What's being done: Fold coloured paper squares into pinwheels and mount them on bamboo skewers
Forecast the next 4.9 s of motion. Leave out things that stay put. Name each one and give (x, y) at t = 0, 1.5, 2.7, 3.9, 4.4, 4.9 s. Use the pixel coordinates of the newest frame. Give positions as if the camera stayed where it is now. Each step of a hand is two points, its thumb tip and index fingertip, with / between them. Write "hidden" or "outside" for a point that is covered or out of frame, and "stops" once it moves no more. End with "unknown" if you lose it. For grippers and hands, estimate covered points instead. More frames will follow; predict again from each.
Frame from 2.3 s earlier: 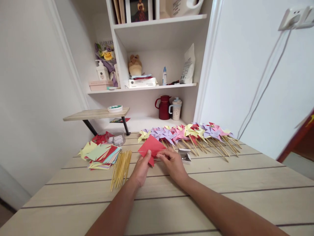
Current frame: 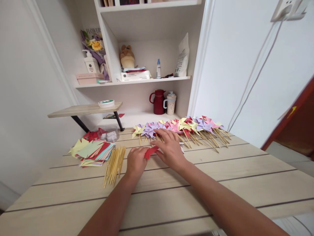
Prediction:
red paper pinwheel: (151, 152) (155, 148) (151, 148) (144, 145) (145, 144) (147, 145)
left hand: (146, 155)/(152, 150) (154, 151)/(156, 150) (151, 148)/(151, 148) (143, 144)/(143, 145) (145, 146)/(145, 149) (148, 147)/(146, 150)
right hand: (155, 149)/(151, 145) (155, 151)/(158, 153) (153, 149)/(153, 152) (153, 159)/(148, 151) (150, 157)/(148, 157) (151, 151)/(152, 156)

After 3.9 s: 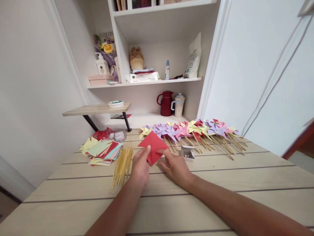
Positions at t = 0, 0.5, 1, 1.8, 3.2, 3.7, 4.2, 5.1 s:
red paper pinwheel: (153, 147) (154, 146) (156, 146) (156, 146) (157, 146) (163, 151) stops
left hand: (152, 146)/(152, 146) (155, 148)/(154, 150) (157, 149)/(155, 152) (158, 149)/(156, 152) (154, 147)/(155, 149) (161, 151)/(161, 153) (164, 153)/(162, 152) (165, 151)/(164, 148)
right hand: (161, 162)/(157, 153) (160, 159)/(157, 160) (160, 154)/(161, 158) (161, 153)/(164, 159) (164, 150)/(168, 131) (161, 157)/(162, 150) (163, 154)/(163, 153) (164, 151)/(164, 150)

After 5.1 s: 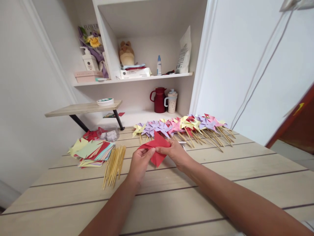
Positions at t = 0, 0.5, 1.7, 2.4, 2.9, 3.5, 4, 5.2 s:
red paper pinwheel: (156, 148) (151, 145) (146, 146) (148, 146) (148, 145) (149, 146) (150, 146) (154, 151)
left hand: (156, 149)/(156, 146) (149, 145)/(149, 144) (145, 146)/(145, 146) (147, 147)/(148, 147) (148, 147)/(147, 147) (149, 148)/(148, 147) (150, 148)/(150, 147) (145, 154)/(152, 150)
right hand: (155, 149)/(156, 147) (159, 143)/(158, 138) (153, 155)/(149, 155) (152, 152)/(152, 156) (152, 150)/(155, 155) (153, 149)/(158, 155) (154, 150)/(160, 156) (157, 147)/(157, 131)

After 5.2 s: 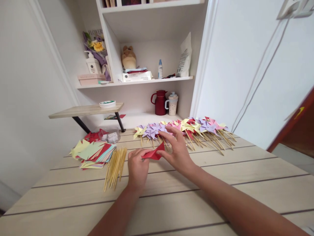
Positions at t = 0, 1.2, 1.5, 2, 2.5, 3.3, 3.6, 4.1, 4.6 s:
red paper pinwheel: (155, 153) (160, 146) (159, 149) (157, 151) (142, 147) (146, 148) (147, 148) (150, 149) (151, 149)
left hand: (146, 156)/(153, 152) (157, 149)/(155, 144) (157, 151)/(155, 147) (156, 151)/(155, 149) (140, 146)/(140, 146) (146, 148)/(147, 147) (147, 148)/(148, 148) (151, 149)/(150, 149) (152, 149)/(151, 149)
right hand: (159, 149)/(159, 133) (159, 147)/(161, 146) (158, 150)/(160, 150) (155, 153)/(157, 153) (162, 143)/(160, 136) (155, 153)/(152, 148) (154, 155)/(152, 151) (154, 153)/(156, 156) (155, 151)/(159, 156)

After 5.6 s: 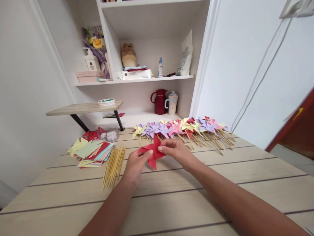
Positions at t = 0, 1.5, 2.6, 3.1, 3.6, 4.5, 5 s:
left hand: (155, 151)/(155, 149) (151, 147)/(155, 152) (154, 157)/(155, 156) (155, 157)/(158, 157) (154, 151)/(153, 151) (156, 152)/(155, 153) (155, 153)/(154, 153)
right hand: (158, 148)/(159, 150) (155, 153)/(156, 154) (161, 156)/(166, 159) (161, 156)/(163, 159) (162, 142)/(160, 138) (156, 151)/(164, 157) (157, 148)/(162, 156)

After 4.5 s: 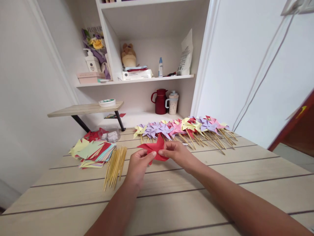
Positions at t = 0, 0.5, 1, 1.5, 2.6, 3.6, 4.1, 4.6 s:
red paper pinwheel: (156, 150) (156, 150) (152, 151) (150, 149) (149, 144) stops
small metal thumbtack: hidden hidden hidden hidden hidden (180, 145) (167, 166) (165, 171)
left hand: (158, 152)/(156, 153) (156, 153)/(155, 153) (152, 153)/(150, 157) (152, 152)/(149, 151) (151, 146)/(148, 145) (154, 147)/(150, 148) stops
right hand: (158, 151)/(166, 156) (158, 148)/(164, 156) (173, 132)/(171, 134) (187, 140)/(187, 143) (184, 147)/(182, 149) (182, 144)/(181, 147) (170, 168)/(168, 172) (168, 171)/(166, 174)

